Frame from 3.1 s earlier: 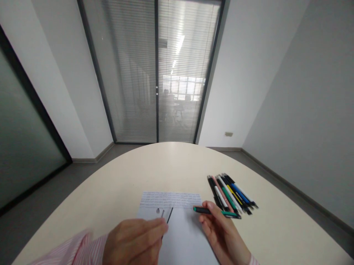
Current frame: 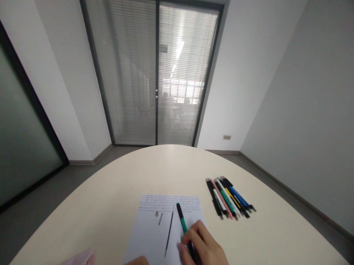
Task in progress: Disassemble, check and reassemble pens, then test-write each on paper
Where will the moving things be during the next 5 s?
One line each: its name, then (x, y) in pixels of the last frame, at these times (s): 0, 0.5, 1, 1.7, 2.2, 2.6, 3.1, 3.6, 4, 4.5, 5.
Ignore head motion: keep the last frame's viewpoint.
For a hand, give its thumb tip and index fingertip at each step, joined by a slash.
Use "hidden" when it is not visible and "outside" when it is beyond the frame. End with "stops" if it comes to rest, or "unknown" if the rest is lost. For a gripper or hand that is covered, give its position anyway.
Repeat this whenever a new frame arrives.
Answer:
green and black pen: hidden (188, 214) (194, 215) (192, 216) (189, 219) (187, 220) (182, 227) (186, 221) (188, 220) (186, 222) (184, 224)
thin ink refill: (169, 234) (168, 235) (168, 253) (156, 205) (149, 196) (149, 196) (158, 214) hidden hidden hidden hidden
small pen spring: (160, 219) (160, 219) (160, 219) (160, 219) (160, 219) (160, 219) (159, 219) (158, 218) (157, 221) (161, 217) (160, 210)

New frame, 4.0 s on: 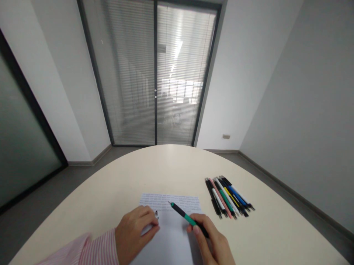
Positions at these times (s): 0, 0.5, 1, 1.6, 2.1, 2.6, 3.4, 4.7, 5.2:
green and black pen: (188, 219) (186, 220) (184, 223) (182, 227) (184, 221) (184, 223) (180, 224) (180, 229) (180, 228)
small pen spring: (158, 219) (161, 215) (160, 209) (159, 217) hidden hidden hidden hidden hidden
left hand: (156, 224)/(158, 228) (160, 214)/(161, 212) (156, 206)/(157, 204) (159, 224)/(160, 210) (155, 216)/(158, 216) (159, 211)/(157, 209) (161, 217)/(158, 216) (162, 221)/(160, 217) (160, 218)/(159, 214)
right hand: (195, 226)/(189, 225) (192, 229)/(187, 224) (191, 231)/(186, 226) (190, 233)/(183, 230) (192, 229)/(187, 225) (191, 230)/(186, 224) (191, 231)/(182, 224) (186, 234)/(189, 239) (188, 231)/(188, 236)

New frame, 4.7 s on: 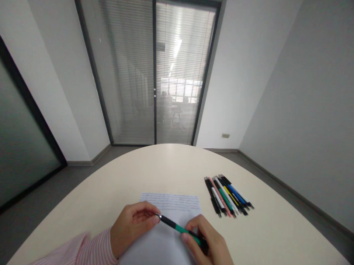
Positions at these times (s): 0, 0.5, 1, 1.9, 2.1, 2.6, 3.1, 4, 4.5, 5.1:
green and black pen: (179, 229) (179, 227) (193, 219) (212, 202) (210, 203) (200, 196) (206, 201) (206, 202) (206, 201) (199, 203)
left hand: (161, 221)/(159, 217) (159, 218)/(158, 214) (159, 239)/(164, 226) outside/(168, 247) outside/(169, 248) (160, 253)/(167, 246) (160, 250)/(168, 247) (161, 250)/(169, 246) (160, 250)/(169, 247) (161, 248)/(166, 246)
right hand: (185, 234)/(188, 238) (187, 231)/(187, 236) (206, 211)/(201, 209) (222, 177)/(225, 195) (209, 175)/(206, 181) (191, 191)/(189, 195) (189, 200)/(196, 208) (190, 202)/(196, 208) (190, 202)/(196, 208) (198, 183)/(188, 197)

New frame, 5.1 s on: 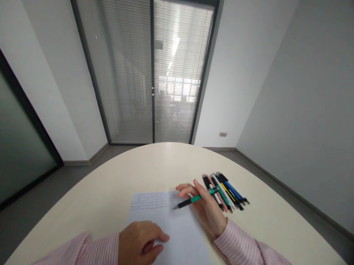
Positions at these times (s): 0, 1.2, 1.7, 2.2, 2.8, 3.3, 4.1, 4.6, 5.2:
green and black pen: (196, 198) (241, 163) (238, 185) stops
sheet of paper with handwriting: (164, 228) (164, 228) (164, 228) (164, 228) (165, 224) (168, 222) (167, 219) stops
left hand: (159, 243)/(164, 241) (161, 242)/(164, 240) (160, 245)/(164, 242) (157, 243)/(164, 241) (167, 261)/(168, 244) (164, 252)/(168, 234) (165, 255)/(170, 231) (165, 252)/(171, 233) (164, 250)/(170, 232)
right hand: (196, 179)/(186, 193) (252, 172)/(245, 172) (245, 188)/(243, 191) (241, 189)/(240, 191) (195, 219)/(187, 207) (176, 247)/(169, 229) (172, 252)/(167, 236) (173, 247)/(168, 236) (173, 246)/(168, 238)

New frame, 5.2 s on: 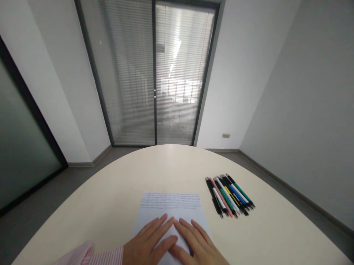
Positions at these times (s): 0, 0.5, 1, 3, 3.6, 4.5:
bunch of assorted pens: (228, 196) (228, 196) (225, 195) (118, 199) (123, 198) (111, 200)
left hand: (168, 257)/(174, 238) (167, 253)/(174, 238) (171, 260)/(177, 250) (122, 185)/(120, 171) (127, 191)/(126, 176) (95, 234)/(110, 189)
right hand: (178, 252)/(172, 244) (179, 256)/(171, 243) (219, 185)/(229, 174) (116, 214)/(126, 184) (131, 204)/(127, 193) (122, 227)/(119, 200)

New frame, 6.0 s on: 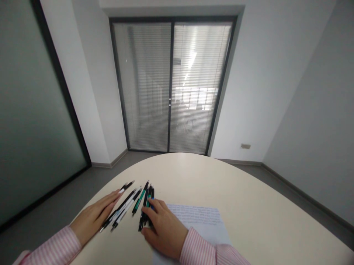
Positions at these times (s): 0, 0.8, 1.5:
left hand: (115, 205)/(121, 194) (106, 237)/(117, 204) (124, 228)/(135, 197)
right hand: (144, 233)/(140, 210) (143, 233)/(140, 210) (135, 235)/(137, 204)

